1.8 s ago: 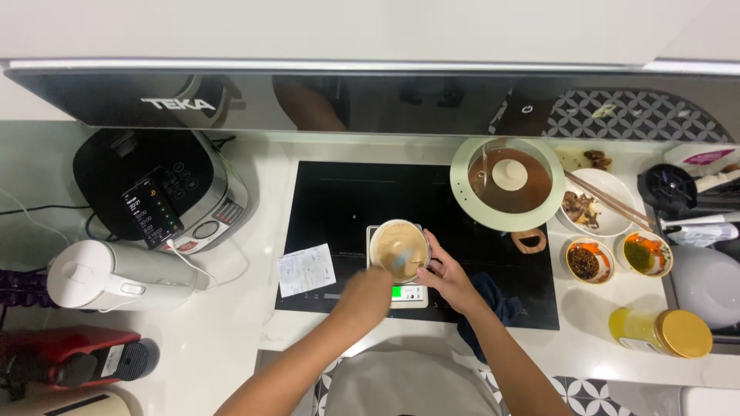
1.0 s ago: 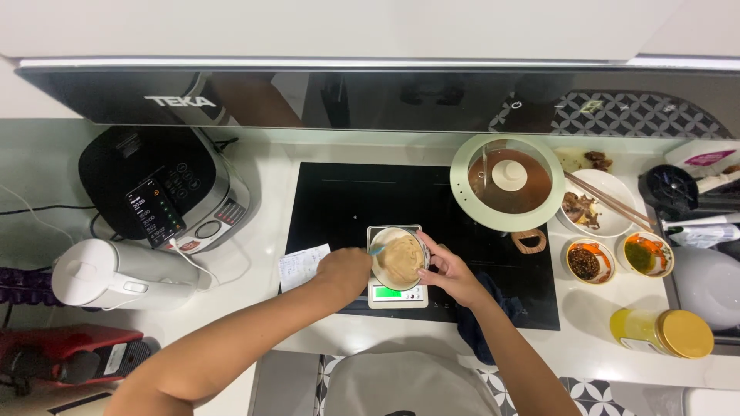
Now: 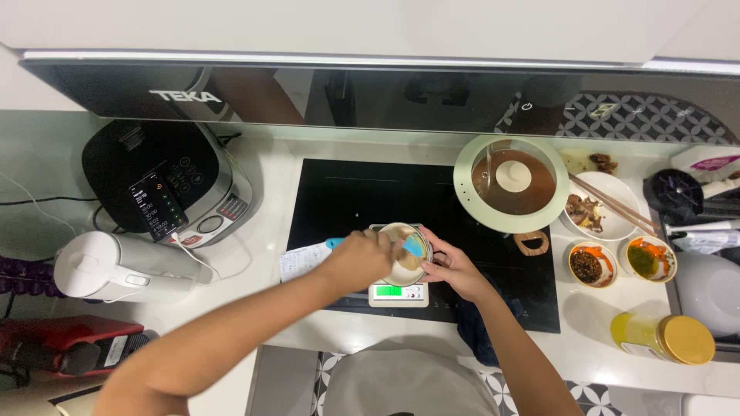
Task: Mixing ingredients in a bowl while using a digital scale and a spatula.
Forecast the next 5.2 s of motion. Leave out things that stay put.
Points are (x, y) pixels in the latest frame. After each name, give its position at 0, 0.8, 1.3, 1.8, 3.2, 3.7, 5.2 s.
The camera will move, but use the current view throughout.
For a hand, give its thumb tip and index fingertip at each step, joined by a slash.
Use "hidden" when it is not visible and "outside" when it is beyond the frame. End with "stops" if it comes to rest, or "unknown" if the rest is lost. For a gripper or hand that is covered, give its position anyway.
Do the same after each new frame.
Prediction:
blue silicone spatula: (379, 244) (372, 271) (372, 263) (394, 279) (384, 261) (385, 270) (383, 253)
left hand: (380, 253)/(386, 239) (382, 272)/(387, 278) (376, 285)/(378, 280) (379, 289)/(381, 290) (385, 290)/(386, 288) (379, 282)/(378, 280) (395, 264)/(407, 271)
right hand: (423, 266)/(421, 231) (430, 271)/(431, 237) (421, 271)/(424, 236) (430, 270)/(434, 236) (419, 277)/(429, 241) (430, 271)/(435, 236) (432, 269)/(434, 232)

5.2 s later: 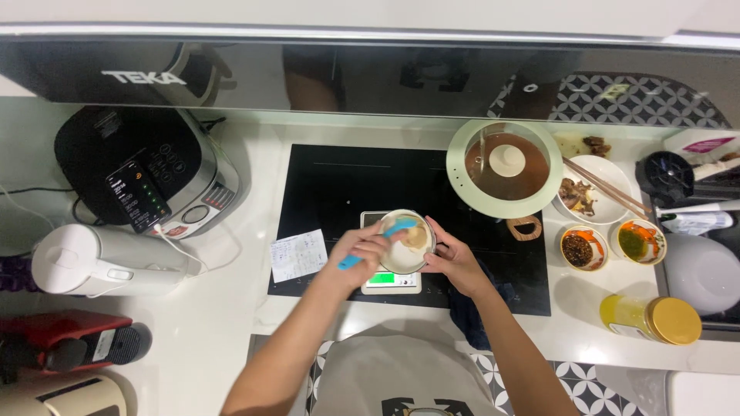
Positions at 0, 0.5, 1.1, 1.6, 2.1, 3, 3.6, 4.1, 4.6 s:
blue silicone spatula: (377, 243) (367, 233) (374, 247) (385, 245) (372, 247) (382, 278) (388, 246) (357, 285) (385, 254)
left hand: (389, 253)/(401, 260) (362, 256)/(371, 245) (377, 277)/(376, 275) (380, 267)/(380, 266) (370, 262)/(371, 259) (394, 269)/(398, 277) (374, 257)/(378, 246) (359, 280)/(367, 281) (390, 249)/(393, 257)
right hand: (426, 257)/(428, 221) (420, 255)/(417, 223) (423, 253)/(421, 223) (423, 253)/(422, 223) (428, 253)/(425, 224) (419, 254)/(417, 224) (421, 245)/(413, 219) (419, 256)/(415, 225) (422, 253)/(421, 222)

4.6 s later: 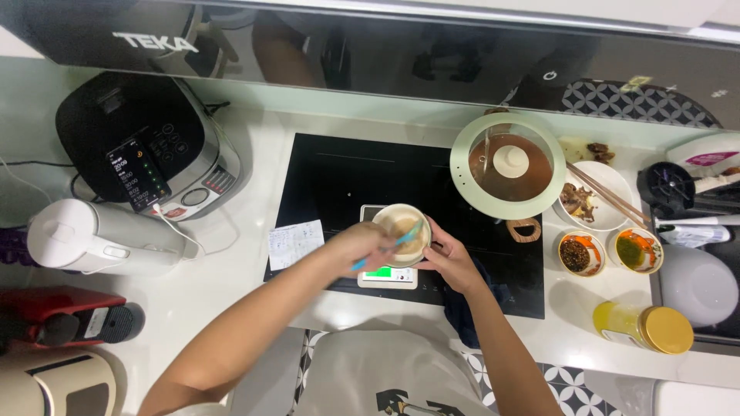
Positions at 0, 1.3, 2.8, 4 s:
blue silicone spatula: (387, 248) (378, 226) (383, 255) (375, 252)
left hand: (393, 244)/(395, 251) (369, 243)/(376, 227) (368, 263)/(374, 264) (376, 272)/(375, 266)

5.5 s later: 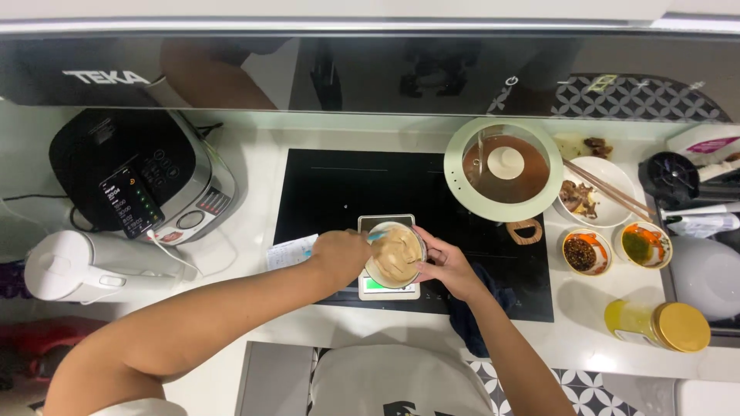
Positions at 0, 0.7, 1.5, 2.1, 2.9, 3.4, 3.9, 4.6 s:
small white bowl of beige batter: (394, 254) (399, 248) (396, 247) (397, 244) (401, 247) (399, 249) (398, 255) (408, 246)
blue silicone spatula: (361, 242) (381, 269) (389, 271) (386, 262) (367, 267) (379, 240) (362, 279) (377, 252)
left hand: (352, 254)/(356, 241) (388, 285)/(394, 280) (372, 289)/(371, 284) (381, 283)/(379, 287) (370, 282)/(369, 283) (365, 256)/(367, 244) (351, 283)/(352, 285) (375, 237)/(400, 246)
right hand: (417, 265)/(414, 229) (424, 260)/(423, 227) (417, 268)/(421, 231) (419, 268)/(423, 230) (420, 268)/(427, 229) (421, 266)/(421, 226) (421, 270)/(421, 229) (431, 260)/(431, 226)

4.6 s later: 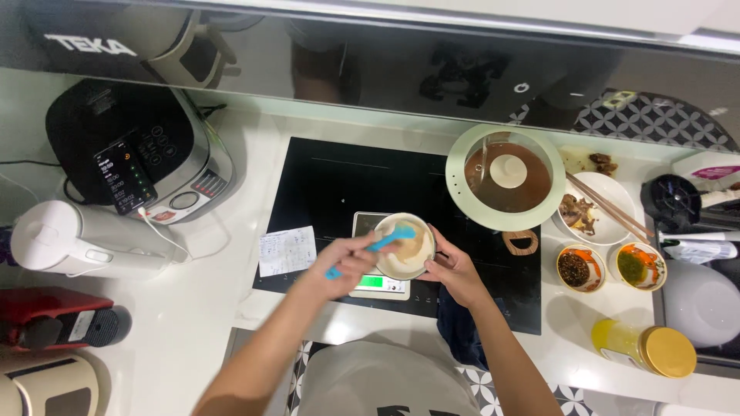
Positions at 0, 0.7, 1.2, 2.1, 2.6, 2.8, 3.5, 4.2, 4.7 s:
small white bowl of beige batter: (404, 246) (398, 248) (402, 245) (390, 244) (384, 243) (387, 249) (388, 240) (395, 242) (392, 251)
blue silicone spatula: (371, 250) (357, 272) (362, 273) (382, 273) (374, 253) (358, 252) (380, 267) (378, 263) (349, 237)
left hand: (371, 235)/(395, 246) (347, 278)/(347, 281) (370, 270)/(368, 278) (367, 286)/(366, 278) (365, 280)/(363, 273) (361, 280)/(360, 276) (370, 279)/(368, 281) (366, 282)/(365, 278) (345, 250)/(347, 242)
right hand: (426, 263)/(429, 228) (421, 261)/(423, 227) (424, 265)/(430, 229) (409, 268)/(416, 228) (404, 269)/(413, 227) (405, 273)/(411, 229) (409, 265)/(415, 223) (415, 264)/(419, 223) (410, 272)/(411, 225)

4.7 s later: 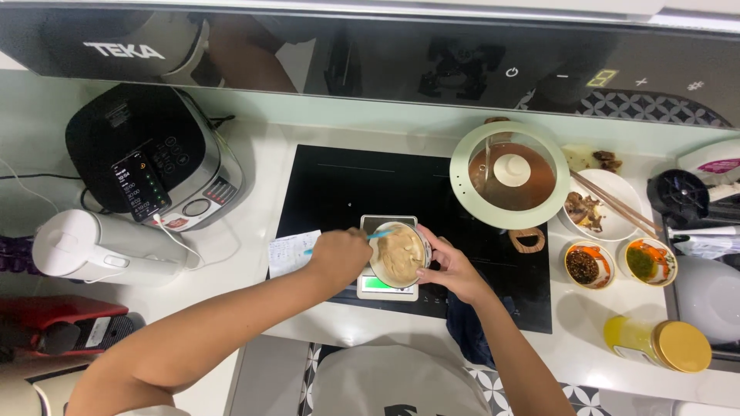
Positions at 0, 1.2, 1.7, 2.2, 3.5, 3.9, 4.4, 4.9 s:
blue silicone spatula: (356, 240) (369, 252) (374, 261) (384, 281) (362, 296) (376, 256) (356, 246) (363, 277)
left hand: (352, 253)/(355, 246) (352, 277)/(365, 250) (369, 285)/(370, 287) (368, 293)/(371, 291) (364, 293)/(370, 295) (379, 256)/(393, 260) (348, 260)/(364, 236) (376, 276)/(380, 283)

